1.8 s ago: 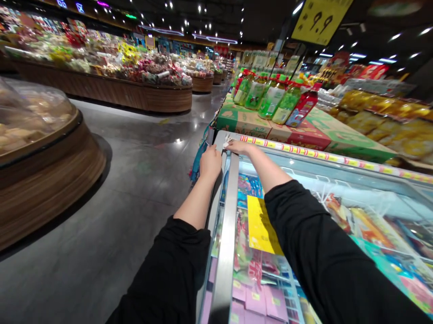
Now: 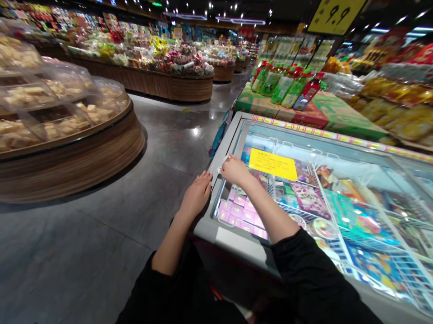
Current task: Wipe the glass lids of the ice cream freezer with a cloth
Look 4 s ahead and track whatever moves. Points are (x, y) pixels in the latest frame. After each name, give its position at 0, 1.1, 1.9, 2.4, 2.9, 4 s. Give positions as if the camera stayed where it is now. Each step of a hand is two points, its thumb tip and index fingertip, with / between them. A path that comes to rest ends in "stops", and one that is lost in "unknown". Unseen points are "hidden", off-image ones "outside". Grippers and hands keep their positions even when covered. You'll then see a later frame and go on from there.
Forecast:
small white cloth: (221, 169) (215, 210) (211, 207) (226, 217) (218, 230) (190, 216)
left hand: (209, 184)/(215, 176) (200, 207)/(208, 196) (200, 207)/(208, 195) (201, 207)/(207, 196) (193, 207)/(203, 195) (179, 210)/(189, 195)
right hand: (221, 169)/(224, 169) (213, 229)/(207, 224) (213, 225)/(200, 215) (221, 244)/(214, 226) (229, 255)/(211, 234) (195, 219)/(184, 210)

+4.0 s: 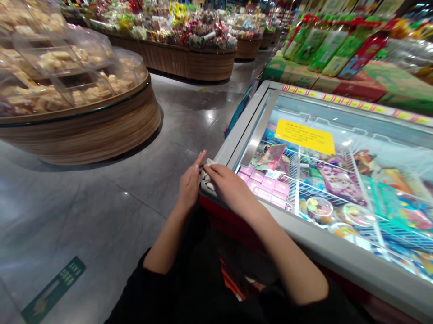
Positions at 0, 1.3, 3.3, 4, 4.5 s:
small white cloth: (208, 176) (226, 194) (229, 128) (234, 123) (240, 118)
left hand: (198, 164)/(207, 154) (202, 175)/(212, 164) (225, 157)/(233, 145) (224, 156)/(229, 145) (234, 142)/(234, 136)
right hand: (213, 179)/(201, 169) (242, 207)/(221, 189) (235, 133)/(231, 134) (242, 128)/(242, 129) (247, 117)/(246, 121)

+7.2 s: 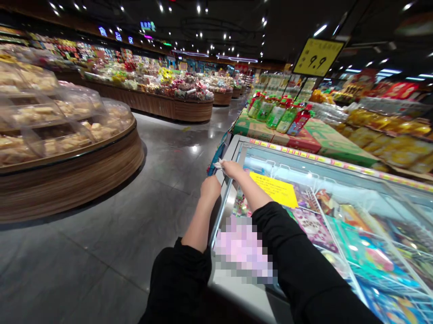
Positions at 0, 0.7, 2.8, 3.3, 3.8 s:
small white cloth: (219, 166) (226, 152) (228, 144) (228, 147) (230, 147)
left hand: (215, 181)/(217, 180) (220, 168)/(221, 169) (223, 168)/(225, 159) (224, 168)/(226, 159) (224, 169)/(223, 161)
right hand: (225, 168)/(221, 167) (232, 155)/(227, 153) (234, 147)/(231, 146) stops

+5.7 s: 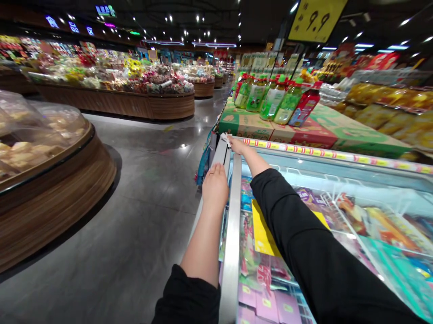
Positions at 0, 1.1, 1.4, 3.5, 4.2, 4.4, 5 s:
small white cloth: hidden (230, 141) (222, 148) (235, 161) (230, 208) (227, 222) outside
left hand: (220, 176)/(221, 164) (219, 176)/(221, 164) (220, 175)/(221, 164) (218, 182)/(224, 173) outside/(218, 287) outside/(211, 293) (182, 317)/(198, 282)

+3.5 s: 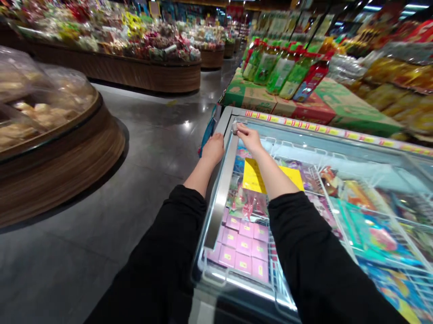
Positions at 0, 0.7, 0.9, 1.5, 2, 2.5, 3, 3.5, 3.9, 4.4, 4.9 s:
small white cloth: (235, 128) (227, 159) (224, 167) (208, 215) (220, 207) (190, 278) (213, 316) (174, 279) (184, 273) (195, 281) (206, 270)
left hand: (220, 144)/(225, 138) (209, 221)/(214, 204) (202, 221)/(210, 204) (191, 214)/(202, 198) (190, 217)/(203, 201) (178, 249)/(192, 229) outside (163, 294)/(174, 282) (181, 302)/(189, 280) (184, 309)/(197, 283) (189, 294)/(206, 273)
right hand: (231, 132)/(228, 126) (228, 167)/(220, 160) (225, 175)/(216, 168) (215, 227)/(201, 228) (224, 216)/(207, 214) (197, 285)/(181, 280) (208, 304)/(206, 263) (204, 289)/(194, 255) (219, 284)/(202, 258) (239, 299)/(220, 273) (246, 294)/(227, 268)

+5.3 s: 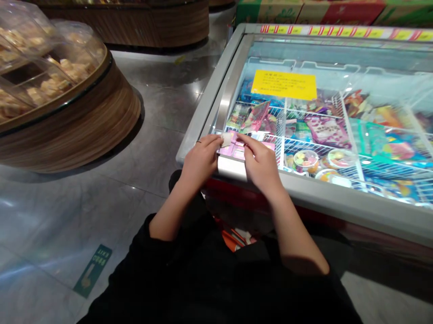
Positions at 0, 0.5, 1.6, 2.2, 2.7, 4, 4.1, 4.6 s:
small white cloth: (226, 140) (240, 140) (246, 134) (236, 133) (252, 144) (274, 157) (262, 157) (260, 163)
left hand: (212, 153)/(225, 144) (225, 151)/(240, 143) (231, 145)/(245, 140) (226, 145)/(238, 138) (240, 151)/(249, 139) (221, 143)/(239, 127) stops
right hand: (247, 148)/(233, 134) (255, 154)/(243, 139) (269, 156)/(257, 140) (272, 156)/(259, 137) (265, 153)/(258, 135) (274, 158)/(266, 149) (270, 163)/(257, 150) (268, 165)/(254, 152)

